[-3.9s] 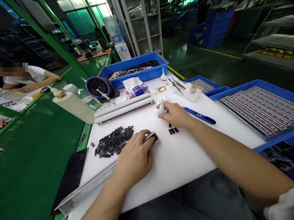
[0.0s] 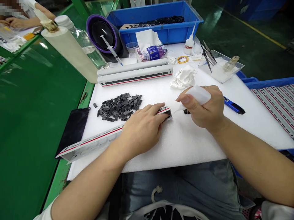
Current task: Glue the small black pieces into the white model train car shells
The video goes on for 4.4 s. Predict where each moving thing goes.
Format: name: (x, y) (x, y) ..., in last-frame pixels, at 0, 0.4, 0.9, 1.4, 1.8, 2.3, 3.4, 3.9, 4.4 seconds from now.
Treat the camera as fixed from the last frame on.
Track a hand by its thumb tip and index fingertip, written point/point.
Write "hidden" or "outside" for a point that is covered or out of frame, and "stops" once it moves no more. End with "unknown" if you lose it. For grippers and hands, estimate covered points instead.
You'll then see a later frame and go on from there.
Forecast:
white model train shell with red stripe: (115, 136) (113, 136) (110, 138) (107, 140) (109, 136) (108, 138) (107, 140) (106, 139) (109, 137)
small white squeeze glue bottle: (197, 96) (261, 63) (222, 62) (200, 70) (196, 75) stops
thin needle applicator: hidden hidden hidden hidden (237, 48) hidden (176, 115) outside (283, 28)
right hand: (181, 97)/(183, 109) (279, 50)/(230, 69) (214, 65)/(221, 56) (193, 77)/(195, 66) (242, 46)/(247, 43) unknown

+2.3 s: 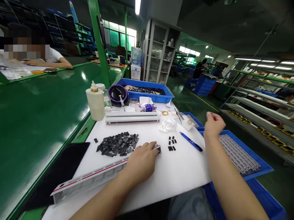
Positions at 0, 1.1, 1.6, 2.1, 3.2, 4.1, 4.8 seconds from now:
white model train shell with red stripe: (109, 173) (109, 175) (109, 173) (115, 170) (127, 163) (165, 161) (166, 161)
thin needle applicator: hidden (168, 149) (208, 112) (205, 112) hidden hidden hidden
small black rectangular piece: hidden hidden hidden hidden hidden (190, 118) (202, 117)
left hand: (153, 156)/(159, 154) (154, 156)/(160, 153) (153, 155)/(158, 154) (154, 154)/(158, 153) (156, 152)/(158, 150) (194, 165)/(191, 159) (129, 180)/(136, 158)

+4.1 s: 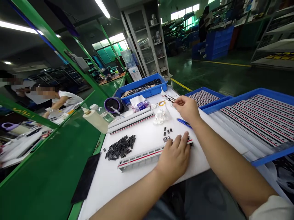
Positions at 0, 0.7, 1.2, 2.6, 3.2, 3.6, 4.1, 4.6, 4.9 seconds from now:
white model train shell with red stripe: (154, 156) (159, 155) (152, 153) (157, 151) (155, 154) (155, 152) (159, 150) (163, 148) (161, 150)
small white squeeze glue bottle: (167, 114) (167, 114) (167, 114) (167, 114) (167, 114) (157, 120) (137, 132) (134, 141) (130, 152)
small black rectangular piece: (174, 102) (184, 96) (127, 173) hidden hidden hidden hidden hidden hidden
left hand: (185, 154)/(186, 146) (126, 179)/(125, 161) (129, 171)/(120, 156) (127, 166)/(132, 162) (131, 167)/(132, 163) (131, 167)/(132, 164) (134, 165)/(130, 163) stops
right hand: (173, 105)/(173, 105) (183, 98)/(185, 97) (136, 174)/(130, 175) (166, 117)/(167, 110) (166, 120)/(162, 116) (158, 133)/(156, 132) (127, 129)/(127, 129) (119, 145)/(125, 148) (114, 158)/(125, 162)

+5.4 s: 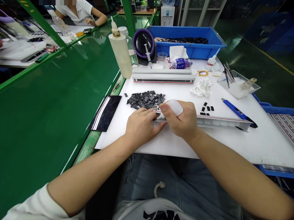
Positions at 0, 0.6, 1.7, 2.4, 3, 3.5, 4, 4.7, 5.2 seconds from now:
white model train shell with red stripe: (202, 122) (202, 121) (202, 121) (202, 121) (201, 121) (195, 119) (195, 119) hidden hidden
small white squeeze glue bottle: (172, 108) (171, 108) (173, 107) (173, 106) (174, 106) (236, 72) (222, 87) (217, 89) (217, 89)
right hand: (160, 105)/(169, 119) (159, 105)/(170, 119) (160, 104)/(173, 118) (161, 104)/(174, 118) (162, 104)/(174, 117) (250, 64)/(225, 72) (219, 82)/(220, 79) (264, 68)/(247, 77) (252, 74)/(249, 76)

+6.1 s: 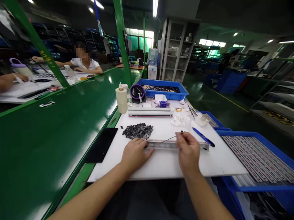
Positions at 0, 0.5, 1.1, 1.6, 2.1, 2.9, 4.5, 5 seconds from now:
white model train shell with red stripe: hidden hidden hidden hidden hidden hidden (238, 150) (281, 151)
thin needle applicator: (172, 137) (156, 143) (227, 107) hidden hidden hidden hidden hidden
right hand: (178, 134)/(178, 138) (156, 141)/(155, 144) (223, 108)/(221, 109) (214, 107)/(214, 109) (194, 152)/(194, 141) (196, 151)/(197, 142) (240, 167)/(246, 166) (277, 177)/outside

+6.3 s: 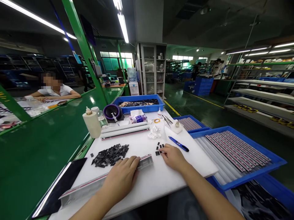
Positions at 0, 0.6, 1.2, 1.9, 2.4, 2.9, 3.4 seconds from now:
small white squeeze glue bottle: (163, 133) (163, 133) (169, 135) (168, 131) (174, 131) (169, 141) (163, 145)
small black rectangular piece: (160, 151) (160, 156) (151, 156) stops
left hand: (136, 170)/(141, 159) (146, 165)/(152, 156) (145, 163)/(149, 161) (144, 161)/(149, 159) stops
right hand: (163, 153)/(158, 152) (162, 157)/(161, 160) (165, 138)/(164, 136) (164, 132)/(164, 124) (171, 134)/(168, 129) (159, 137)/(158, 144) (153, 142)/(154, 148)

